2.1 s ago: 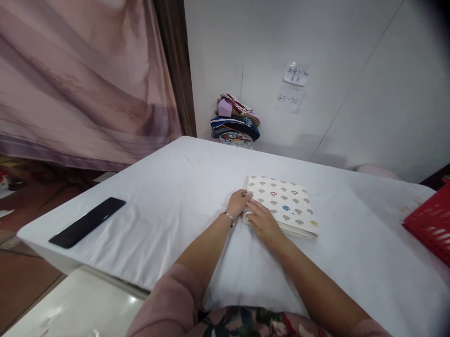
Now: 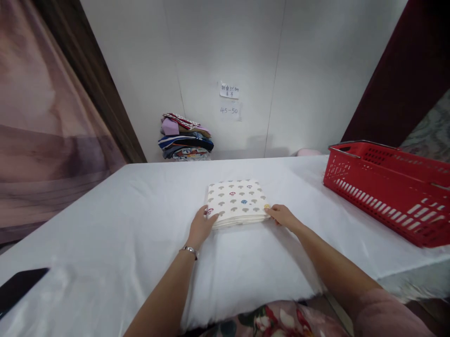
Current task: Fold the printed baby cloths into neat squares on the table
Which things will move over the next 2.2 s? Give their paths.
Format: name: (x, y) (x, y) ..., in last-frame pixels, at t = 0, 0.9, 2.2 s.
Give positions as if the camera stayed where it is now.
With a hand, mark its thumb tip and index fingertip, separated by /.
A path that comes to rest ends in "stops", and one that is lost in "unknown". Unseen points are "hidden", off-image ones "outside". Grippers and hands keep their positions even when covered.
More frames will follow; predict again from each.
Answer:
left hand: (217, 214)/(208, 206) (215, 223)/(219, 220) (228, 196)/(223, 191)
right hand: (266, 210)/(272, 216) (270, 216)/(265, 212) (245, 202)/(247, 194)

